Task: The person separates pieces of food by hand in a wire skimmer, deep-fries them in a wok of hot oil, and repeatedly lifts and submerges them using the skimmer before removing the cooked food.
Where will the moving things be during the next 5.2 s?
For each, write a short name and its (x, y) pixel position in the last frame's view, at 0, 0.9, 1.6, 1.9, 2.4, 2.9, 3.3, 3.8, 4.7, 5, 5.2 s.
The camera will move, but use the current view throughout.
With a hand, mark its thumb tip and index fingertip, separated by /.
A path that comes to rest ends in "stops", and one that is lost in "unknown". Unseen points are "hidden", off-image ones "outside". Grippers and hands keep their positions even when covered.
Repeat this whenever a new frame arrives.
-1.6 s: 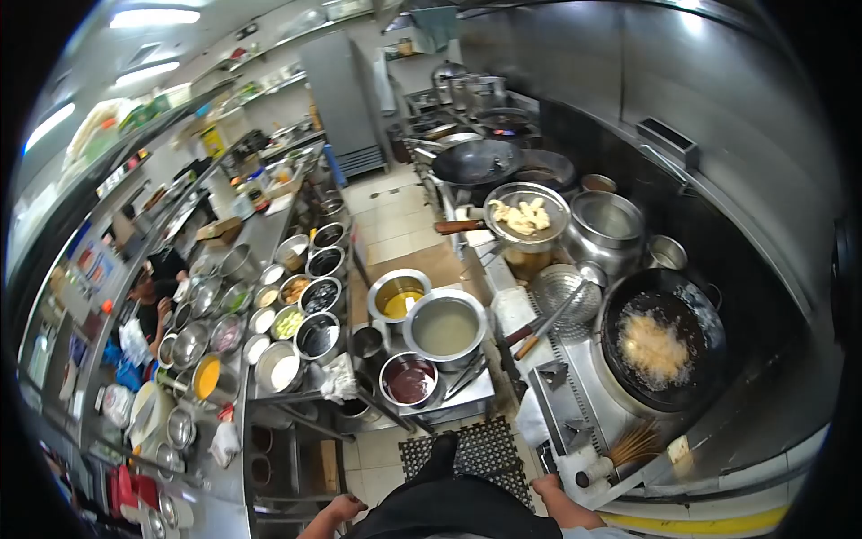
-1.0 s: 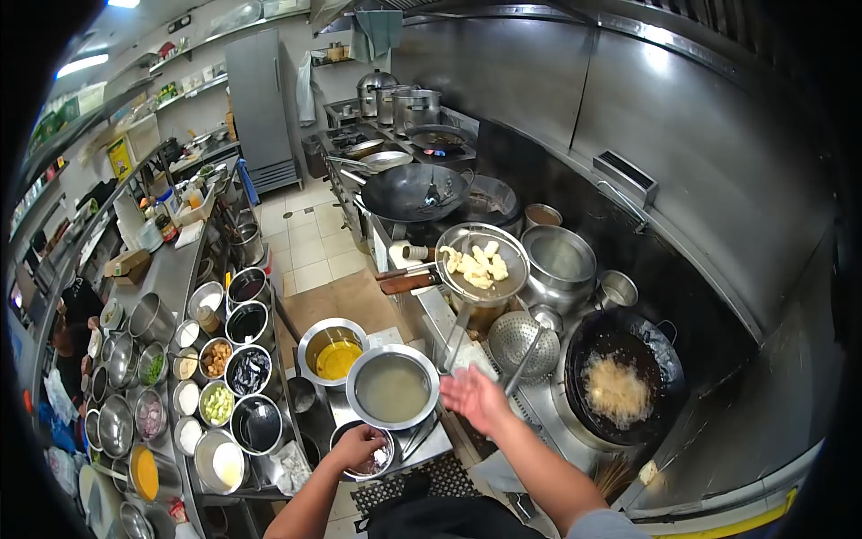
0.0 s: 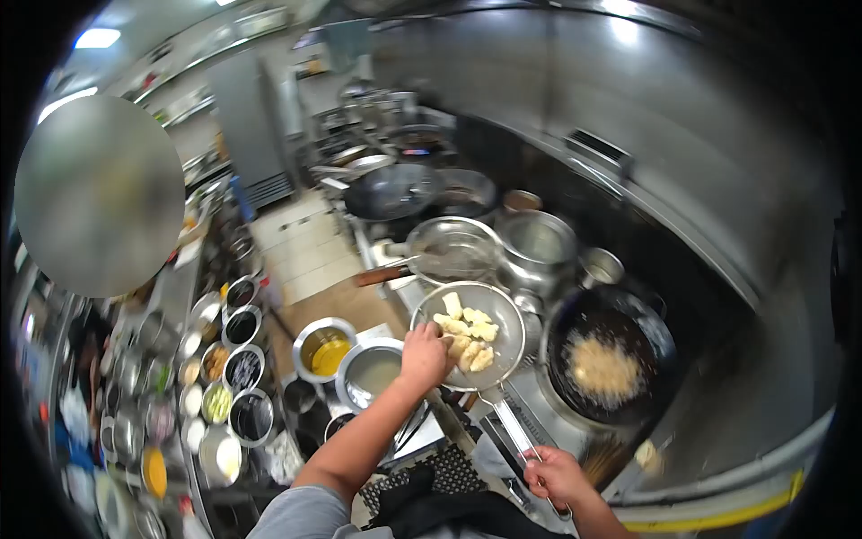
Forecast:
wire mesh skimmer with metal handle: (467, 336) (134, 497) (125, 515) (122, 509) (117, 510) (115, 506) (109, 511) (133, 487) (677, 336) (650, 334) (638, 330)
batch of golden battered strips: (466, 336) (132, 511) (130, 527) (133, 526) (132, 531) (134, 534) (139, 536) (139, 536) hidden hidden hidden
left hand: (455, 353)/(450, 342) outside outside outside outside outside outside outside (411, 518)/(405, 510) (423, 511)/(417, 504) (423, 513)/(419, 504)
right hand: (529, 466)/(522, 461) (189, 534)/(190, 533) outside (173, 538)/(173, 534) (166, 538)/(165, 535) (163, 536)/(163, 532) outside/(160, 536) (193, 536)/outside (667, 421)/(667, 416) (645, 410)/(642, 407) (636, 404)/(634, 402)

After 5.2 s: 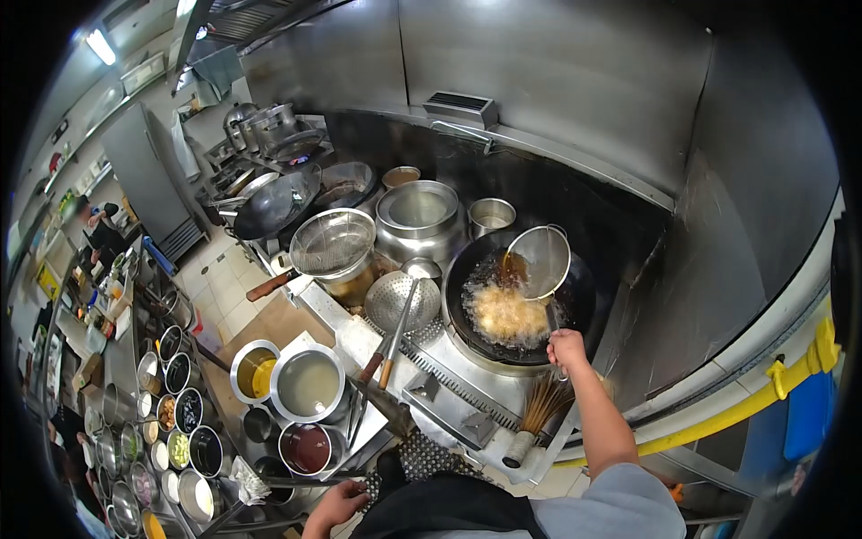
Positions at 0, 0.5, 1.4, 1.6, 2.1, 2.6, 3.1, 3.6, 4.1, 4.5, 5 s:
wire mesh skimmer with metal handle: (537, 263) (501, 273) (500, 265) (573, 253) (614, 264) (572, 283) (517, 302) (523, 297) (536, 291) (531, 291) (535, 281)
batch of pale fried cubes: (509, 313) (509, 313) (509, 313) (509, 313) (509, 313) (509, 313) (509, 313) (498, 296) (510, 280) (509, 281) (524, 281)
left hand: (368, 497)/(365, 490) (323, 522)/(334, 484) (347, 431)/(350, 403) (350, 428)/(354, 403) (349, 422)/(357, 408) (360, 430)/(364, 406) (357, 432)/(363, 404) (361, 437)/(367, 409) stops
right hand: (552, 337)/(550, 334) (533, 348)/(531, 350) (523, 362)/(522, 359) (569, 359)/(568, 355) (598, 372)/(601, 370) (572, 375)/(574, 370) (529, 377)/(528, 379) (529, 378)/(530, 375) (538, 384)/(537, 380) (530, 378)/(529, 375) (529, 370)/(529, 369)

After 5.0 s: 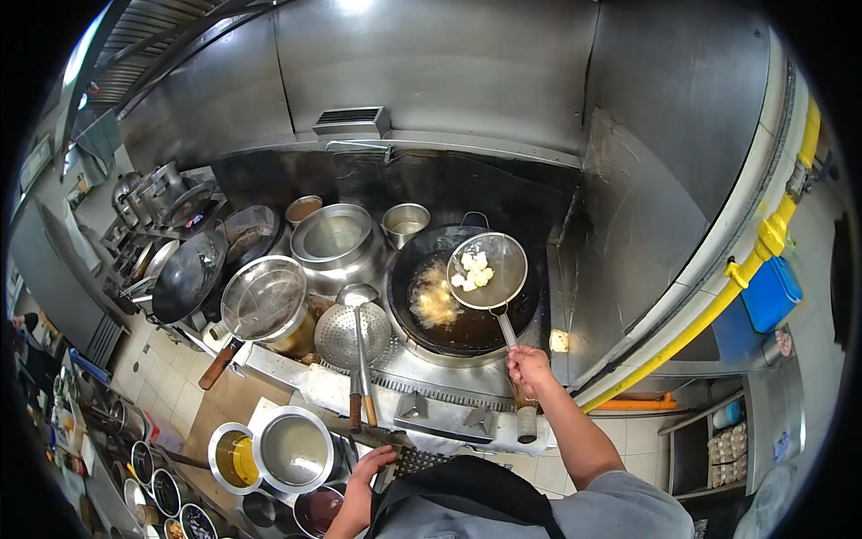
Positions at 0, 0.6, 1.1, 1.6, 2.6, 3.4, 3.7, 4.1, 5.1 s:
wire mesh skimmer with metal handle: (488, 271) (481, 302) (451, 291) (456, 294) (477, 282) (466, 279) (466, 279) (466, 279) (460, 290)
batch of pale fried cubes: (470, 274) (447, 299) (431, 293) (439, 291) (470, 279) (458, 278) (458, 278) (458, 278) (451, 290)
left hand: (403, 487)/(393, 457) (392, 475)/(386, 453) (397, 489)/(387, 459) (396, 477)/(389, 455) (400, 488)/(395, 461) (405, 491)/(398, 458) (394, 497)/(393, 476) (389, 505)/(389, 482) (434, 520)/(428, 490)
right hand: (509, 352)/(509, 351) (515, 361)/(518, 365) (487, 356)/(484, 358) (495, 358)/(492, 361) (479, 358)/(480, 362) (492, 378)/(480, 396) (471, 467)/(471, 453) (464, 479)/(464, 468) (520, 370)/(518, 372)

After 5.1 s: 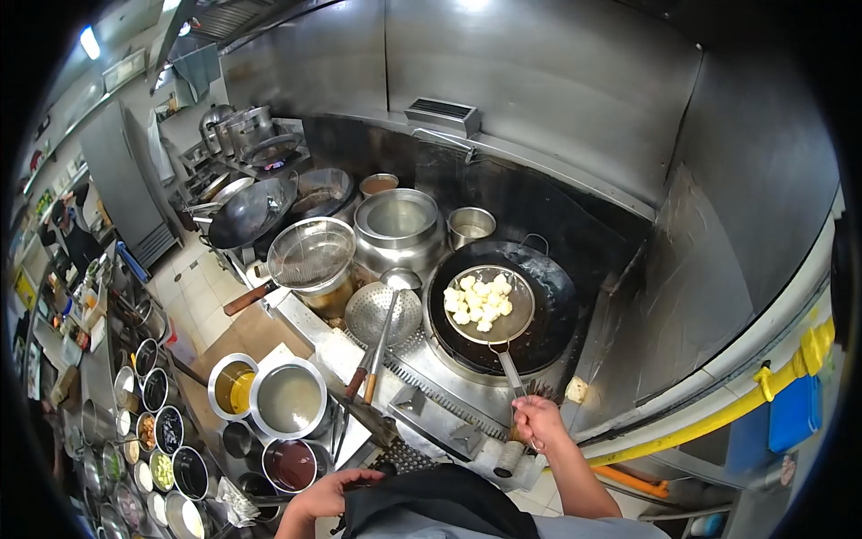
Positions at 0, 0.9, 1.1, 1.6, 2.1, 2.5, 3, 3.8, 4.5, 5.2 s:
wire mesh skimmer with metal handle: (489, 305) (371, 247) (308, 238) (297, 246) (297, 246) (298, 247) (295, 247) (310, 252) stops
batch of pale fried cubes: (478, 300) (346, 243) (284, 233) (269, 236) (269, 236) (271, 240) (272, 239) (280, 243) (294, 239) (294, 246)
left hand: (370, 507)/(380, 478) (291, 435)/(304, 414) (259, 371)/(266, 358) (256, 263)/(260, 256) (273, 262)/(280, 253) (269, 250)/(271, 232) (283, 276)/(285, 266) (285, 264)/(280, 254) (286, 249)/(284, 237) (277, 249)/(276, 243)
right hand: (519, 403)/(516, 404) (427, 343)/(425, 347) (360, 303)/(359, 309) (296, 265)/(306, 257) (278, 266)/(290, 258) (326, 259)/(338, 241) (340, 282)/(347, 268) (299, 259)/(307, 253) (290, 268)/(301, 252) (331, 263)/(335, 256)

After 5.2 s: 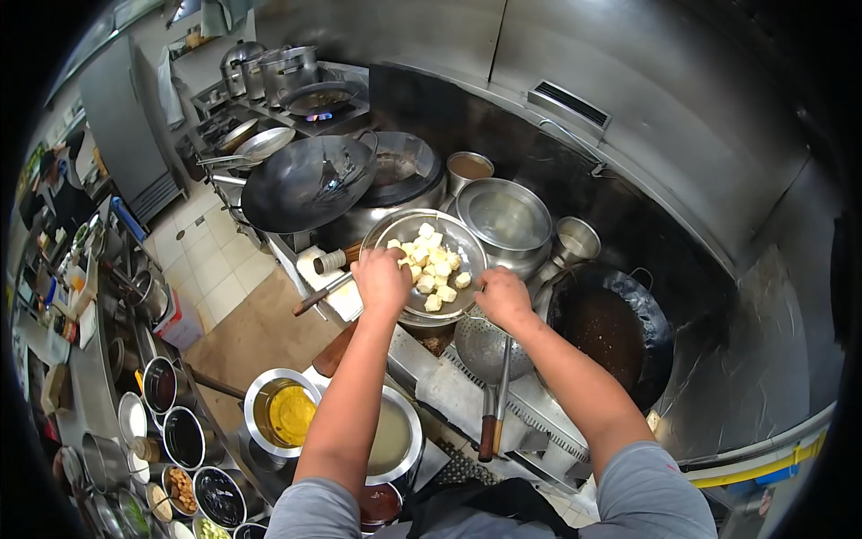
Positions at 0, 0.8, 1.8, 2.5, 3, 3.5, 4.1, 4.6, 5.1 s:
left hand: (400, 267)/(398, 256) (423, 257)/(435, 233) (429, 235)/(429, 221) (428, 215)/(423, 211) (432, 238)/(426, 230) (419, 218)/(410, 210) (419, 259)/(420, 234) (417, 257)/(420, 224) (399, 225)/(397, 213)
right hand: (482, 296)/(485, 285) (485, 280)/(488, 273) (476, 264)/(478, 253) (498, 238)/(515, 237) (483, 246)/(489, 236) (450, 233)/(461, 221) (469, 263)/(467, 253) (436, 252)/(437, 234) (487, 192)/(491, 204)

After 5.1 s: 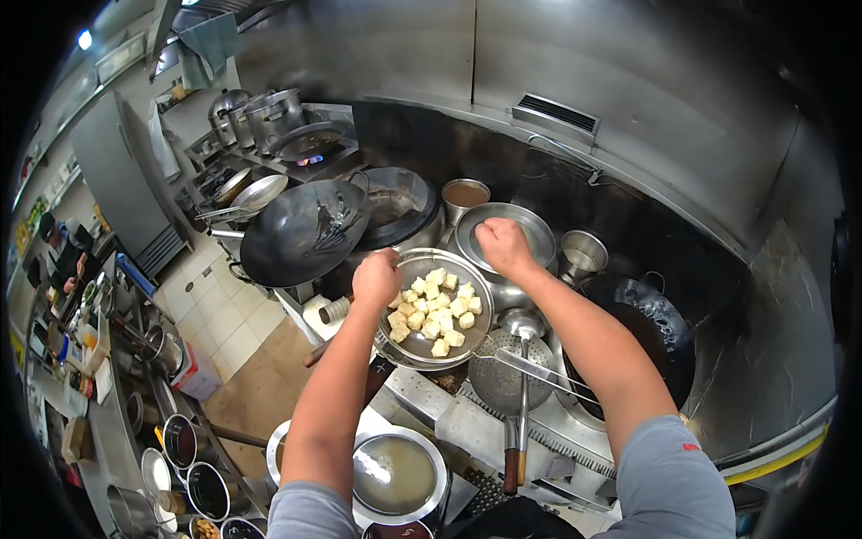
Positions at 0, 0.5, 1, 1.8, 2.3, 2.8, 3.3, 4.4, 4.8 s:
left hand: (395, 271)/(392, 259) (436, 277)/(430, 262) (416, 267)/(410, 260) (424, 293)/(413, 278) (400, 272)/(393, 248) (375, 280)/(369, 263) (426, 304)/(425, 297) (404, 275)/(385, 248) (380, 303)/(378, 287)
right hand: (479, 227)/(485, 239) (493, 281)/(496, 267) (442, 284)/(446, 268) (445, 286)/(437, 266) (448, 280)/(446, 271) (438, 301)/(435, 299) (458, 288)/(456, 283) (444, 276)/(441, 253) (416, 311)/(404, 298)

